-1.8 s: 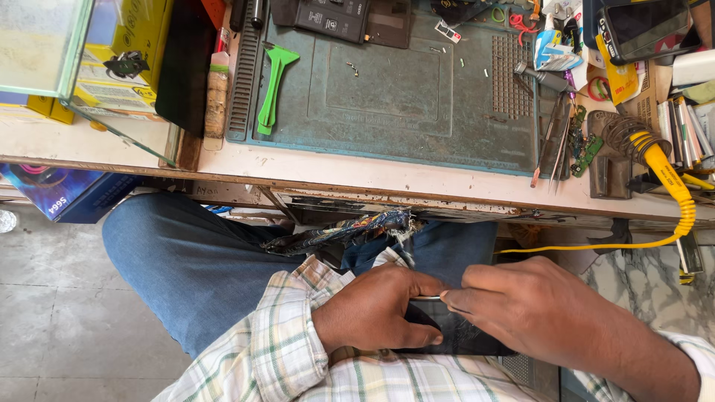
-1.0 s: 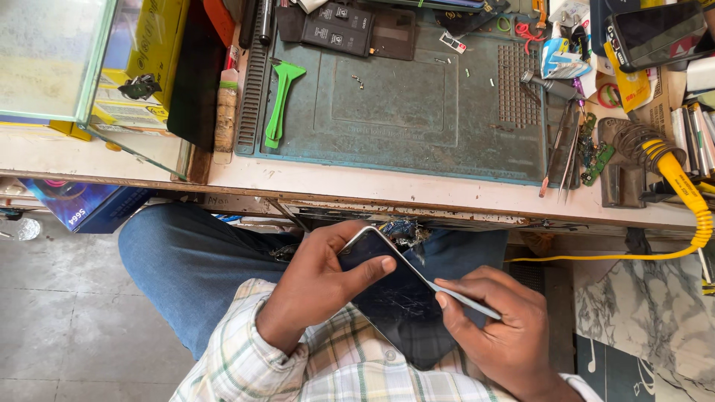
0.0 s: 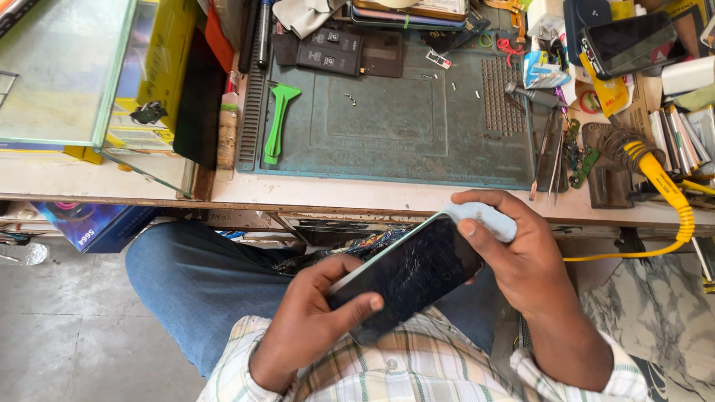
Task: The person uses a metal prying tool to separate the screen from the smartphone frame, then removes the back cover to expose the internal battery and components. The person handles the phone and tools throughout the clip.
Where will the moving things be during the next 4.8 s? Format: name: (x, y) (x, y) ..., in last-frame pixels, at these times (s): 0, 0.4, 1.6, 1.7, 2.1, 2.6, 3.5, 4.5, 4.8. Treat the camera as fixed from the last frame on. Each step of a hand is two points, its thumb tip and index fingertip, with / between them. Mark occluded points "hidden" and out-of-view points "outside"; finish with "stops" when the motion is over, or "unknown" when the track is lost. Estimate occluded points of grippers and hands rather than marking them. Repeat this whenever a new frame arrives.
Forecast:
smartphone with mint green back cover: (404, 277) (386, 285) (372, 307) (373, 306) (372, 306) (370, 303) (364, 297) (377, 302) (374, 302)
flat metal prying tool: (483, 219) (423, 214) (426, 257) (423, 260) (414, 273) (412, 275) (410, 278) (419, 283) (416, 287)
left hand: (379, 304)/(374, 286) (413, 287)/(370, 185) (386, 277)/(370, 236) (386, 272)/(370, 235) (380, 270)/(365, 236) (381, 265)/(370, 235) (356, 255)/(349, 233) (374, 270)/(365, 246) (379, 270)/(370, 247)
right hand: (464, 229)/(455, 207) (409, 222)/(393, 199) (400, 254)/(401, 229) (397, 259)/(397, 231) (393, 267)/(396, 249) (399, 277)/(399, 257) (390, 279)/(391, 258) (398, 281)/(404, 265) (400, 285)/(405, 272)

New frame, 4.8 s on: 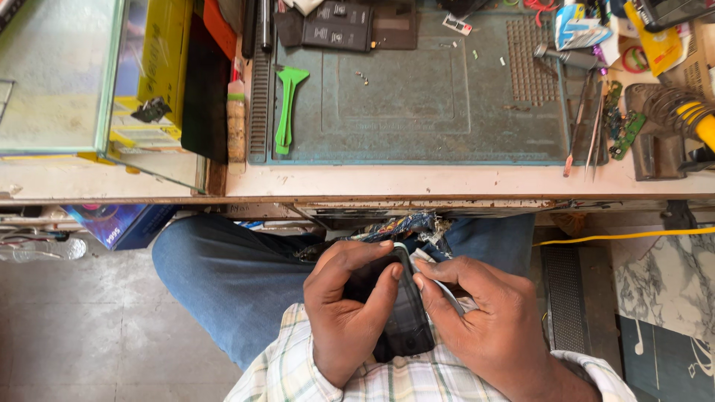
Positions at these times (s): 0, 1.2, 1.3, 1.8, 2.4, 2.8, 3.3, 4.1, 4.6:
smartphone with mint green back cover: (394, 305) (350, 304) (352, 306) (370, 314) (376, 319) (381, 322) (387, 321) (385, 314) (382, 318)
flat metal prying tool: (439, 287) (428, 318) (430, 317) (423, 302) (425, 299) (430, 297) (427, 295) (432, 290) (429, 282)
left hand: (399, 269)/(388, 246) (323, 257)/(313, 275) (328, 260)/(317, 279) (357, 264)/(346, 288) (374, 267)/(370, 272) (382, 268)/(375, 268) (387, 262)/(378, 263) (386, 259)/(369, 268) (382, 249)/(377, 254)
right hand: (422, 286)/(426, 271) (411, 326)/(406, 313) (413, 325)/(406, 312) (400, 309)/(401, 290) (400, 304)/(402, 293) (405, 300)/(409, 289) (406, 292)/(407, 278) (412, 288)/(413, 277) (414, 284)/(411, 277)

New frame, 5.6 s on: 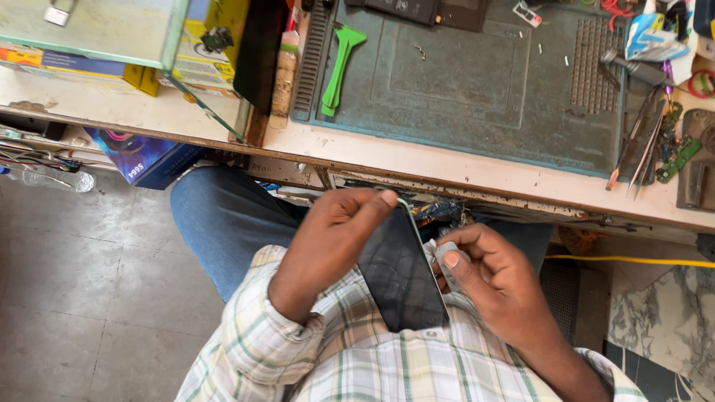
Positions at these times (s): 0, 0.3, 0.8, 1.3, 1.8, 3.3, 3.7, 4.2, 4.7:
smartphone with mint green back cover: (400, 268) (390, 247) (408, 256) (417, 269) (395, 275) (406, 271) (411, 274) (418, 275) (422, 277)
flat metal prying tool: (448, 257) (461, 265) (484, 279) (510, 296) (470, 307) (506, 304) (504, 314) (499, 316) (495, 323)
left hand: (393, 193)/(378, 232) (340, 180)/(366, 189) (346, 217)/(364, 189) (364, 230)/(363, 205) (364, 224)/(356, 236) (393, 227)/(376, 240) (399, 231)/(378, 243) (413, 234)/(392, 240) (422, 234)/(401, 233)
right hand: (451, 256)/(439, 249) (437, 299)/(426, 252) (471, 269)/(451, 241) (477, 290)/(465, 245) (458, 324)/(443, 261) (484, 307)/(486, 290) (483, 316)/(481, 297) (475, 314)/(474, 298) (470, 316)/(468, 298)

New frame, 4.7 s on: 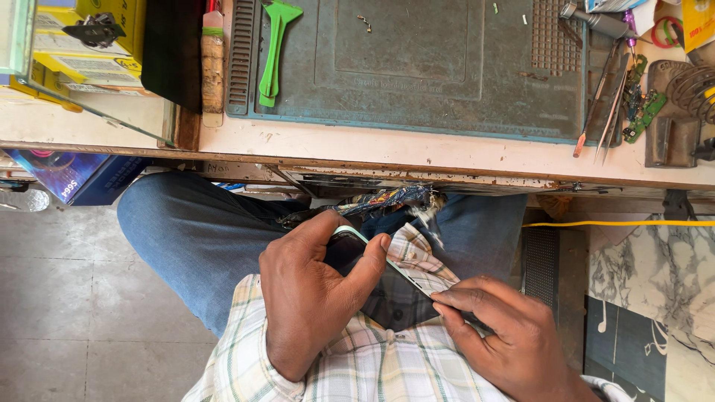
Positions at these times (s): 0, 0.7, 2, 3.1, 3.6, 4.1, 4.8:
smartphone with mint green back cover: (385, 285) (387, 284) (390, 288) (407, 290) (412, 287) (416, 288) (421, 296)
flat metal prying tool: (469, 317) (460, 313) (444, 322) (436, 271) (475, 267) (475, 280) (461, 288)
left hand: (383, 237)/(361, 236) (382, 232)/(357, 236) (394, 242)/(373, 234) (381, 210)/(372, 249) (385, 208)/(370, 247) (388, 208)/(375, 248) (407, 220)/(392, 256)
right hand: (444, 311)/(441, 293) (433, 305)/(438, 293) (430, 314)/(431, 283) (418, 272)/(426, 256) (440, 276)/(447, 262) (438, 277)/(445, 264) (433, 269)/(441, 255)

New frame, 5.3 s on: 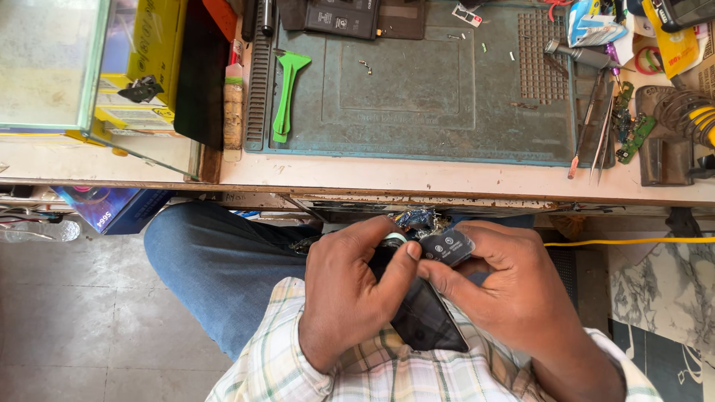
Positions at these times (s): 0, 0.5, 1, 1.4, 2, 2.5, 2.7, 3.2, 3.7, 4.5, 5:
smartphone with mint green back cover: (417, 304) (415, 293) (403, 288) (409, 299) (409, 300) (424, 314) (423, 315) (425, 312) (425, 305) (426, 309) (411, 274)
flat metal prying tool: (445, 247) (506, 203) (512, 118) (508, 125) stops
left hand: (414, 246)/(398, 245) (397, 229)/(375, 240) (378, 232)/(381, 234) (403, 242)/(394, 237) (404, 288)/(395, 207) (423, 293)/(420, 220) (423, 293)/(420, 221) (419, 288)/(420, 221) (427, 285)/(419, 211) (428, 291)/(427, 220) (409, 249)/(390, 194)
right hand: (429, 270)/(433, 257) (475, 211)/(480, 204) (499, 125)/(544, 78) (436, 365)/(385, 302) (427, 314)/(449, 244) (423, 269)/(419, 237) (426, 272)/(419, 239) (425, 266)/(416, 233) (425, 255)/(422, 223) (432, 265)/(422, 231) (446, 310)/(436, 251)

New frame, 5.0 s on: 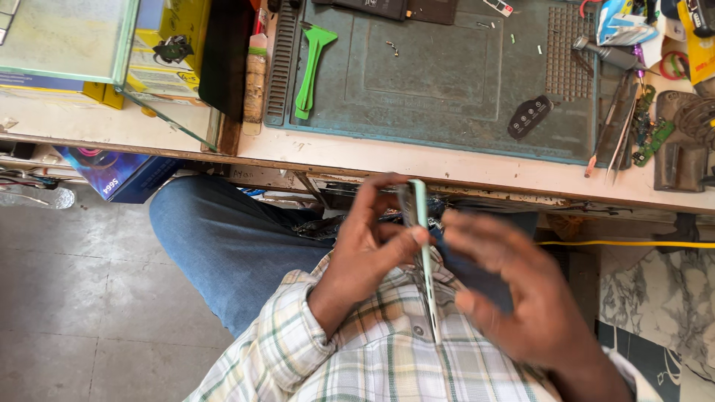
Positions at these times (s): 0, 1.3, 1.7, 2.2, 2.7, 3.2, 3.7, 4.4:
smartphone with mint green back cover: (421, 259) (419, 47) (424, 31) (419, 28) (416, 30) (407, 34) (394, 54) (423, 63)
flat metal prying tool: (530, 116) (551, 117) (532, 103) (512, 102) (515, 112) (502, 102) (509, 105) hidden
left hand: (422, 233)/(404, 178) (428, 6)/outside outside outside outside outside outside outside
right hand: (458, 295)/(451, 235) (537, 129)/(554, 100) (503, 92)/(511, 74) (484, 88)/(495, 73) (490, 101)/(503, 96) (484, 95)/(495, 102) (487, 94)/(495, 95) (494, 84)/(493, 57)

